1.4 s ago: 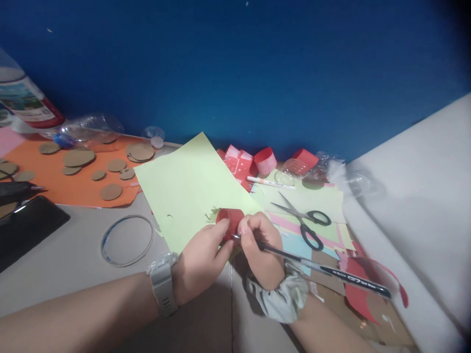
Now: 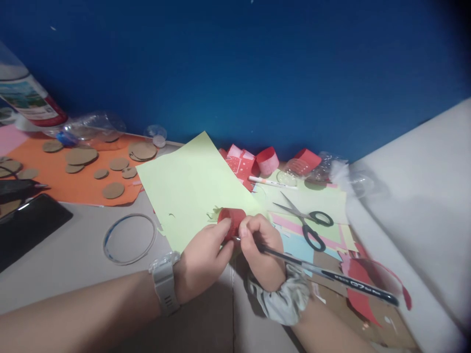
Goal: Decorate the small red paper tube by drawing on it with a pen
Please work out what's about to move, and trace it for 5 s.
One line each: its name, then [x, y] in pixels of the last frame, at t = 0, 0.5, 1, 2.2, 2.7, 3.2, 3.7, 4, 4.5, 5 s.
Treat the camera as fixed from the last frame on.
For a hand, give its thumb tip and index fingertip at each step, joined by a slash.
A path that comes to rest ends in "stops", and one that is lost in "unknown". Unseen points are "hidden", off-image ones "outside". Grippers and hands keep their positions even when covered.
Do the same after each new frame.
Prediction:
black gel pen: [315, 269] [327, 294] [314, 264] [315, 264] [315, 263] [314, 265] [314, 265] [320, 275] [319, 271] [316, 266]
right hand: [243, 226]/[250, 241] [257, 233]/[257, 247] [249, 221]/[252, 237] [246, 223]/[250, 237] [244, 225]/[250, 240] [244, 225]/[249, 239] [244, 225]/[249, 239] [249, 227]/[252, 244] [251, 223]/[252, 238] [247, 223]/[251, 238]

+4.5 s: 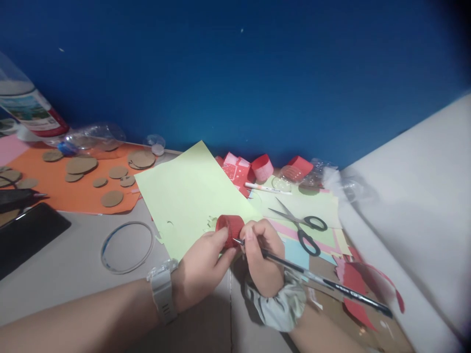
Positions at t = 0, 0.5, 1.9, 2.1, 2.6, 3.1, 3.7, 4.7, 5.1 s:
black gel pen: [311, 276] [309, 270] [309, 271] [310, 270] [309, 269] [310, 269] [311, 273] [314, 288] [309, 277]
right hand: [247, 230]/[248, 244] [243, 229]/[247, 244] [241, 232]/[247, 245] [238, 233]/[247, 248] [239, 233]/[246, 247] [241, 232]/[246, 245] [239, 235]/[245, 247] [244, 237]/[248, 248] [243, 231]/[246, 245]

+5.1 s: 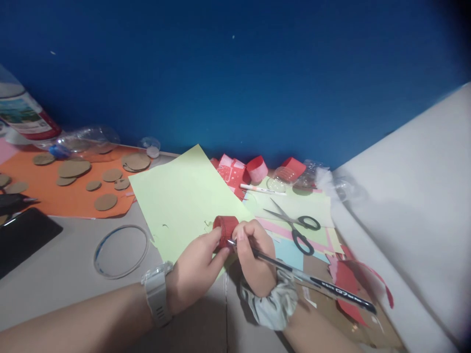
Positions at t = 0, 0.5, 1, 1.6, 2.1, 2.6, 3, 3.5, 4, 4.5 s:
black gel pen: [301, 276] [299, 270] [299, 269] [299, 268] [299, 271] [300, 269] [313, 295] [310, 289] [304, 276] [305, 274]
right hand: [237, 232]/[241, 246] [236, 231]/[239, 244] [236, 232]/[239, 244] [233, 234]/[238, 246] [235, 233]/[239, 245] [232, 235]/[238, 249] [246, 240]/[247, 254] [242, 236]/[244, 251] [237, 233]/[242, 245] [237, 233]/[240, 245]

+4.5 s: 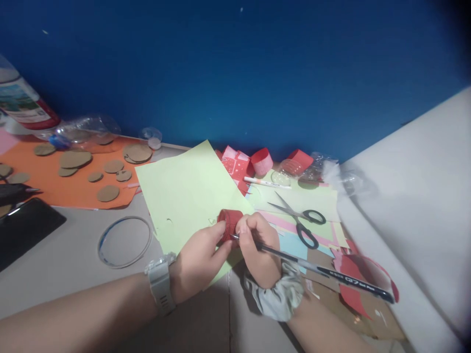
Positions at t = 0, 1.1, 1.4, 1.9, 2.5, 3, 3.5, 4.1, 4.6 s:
black gel pen: [312, 267] [312, 269] [312, 266] [313, 267] [310, 296] [319, 285] [324, 295] [323, 290] [321, 279]
left hand: [232, 239]/[234, 241] [231, 241]/[238, 240] [230, 241]/[238, 240] [229, 241]/[236, 240] [237, 233]/[231, 245] [232, 237]/[238, 238] [231, 239]/[234, 246] [239, 246]/[241, 246] [241, 243]/[237, 251]
right hand: [241, 225]/[244, 238] [239, 227]/[243, 239] [238, 230]/[243, 241] [237, 228]/[243, 241] [247, 241]/[250, 256] [247, 229]/[249, 245] [248, 232]/[251, 247] [253, 231]/[253, 245] [255, 225]/[255, 240]

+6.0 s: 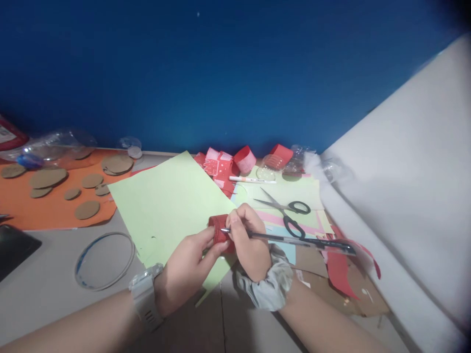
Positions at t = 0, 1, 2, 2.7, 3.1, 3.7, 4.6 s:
black gel pen: [288, 240] [288, 238] [289, 237] [300, 261] [292, 250] [291, 247] [293, 245]
right hand: [232, 212]/[234, 230] [230, 219]/[232, 235] [228, 220]/[233, 237] [233, 223]/[235, 238] [232, 219]/[235, 235] [231, 220]/[233, 234] [227, 225]/[233, 238]

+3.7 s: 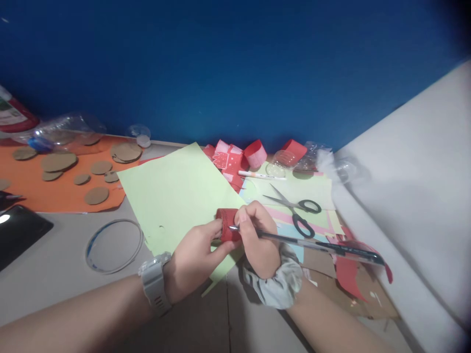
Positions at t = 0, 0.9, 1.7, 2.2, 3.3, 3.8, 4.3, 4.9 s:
black gel pen: [306, 244] [308, 242] [308, 244] [321, 261] [306, 245] stops
right hand: [242, 213]/[244, 228] [238, 218]/[243, 232] [239, 217]/[243, 231] [247, 219]/[249, 236] [242, 212]/[243, 227] [241, 213]/[243, 230] stops

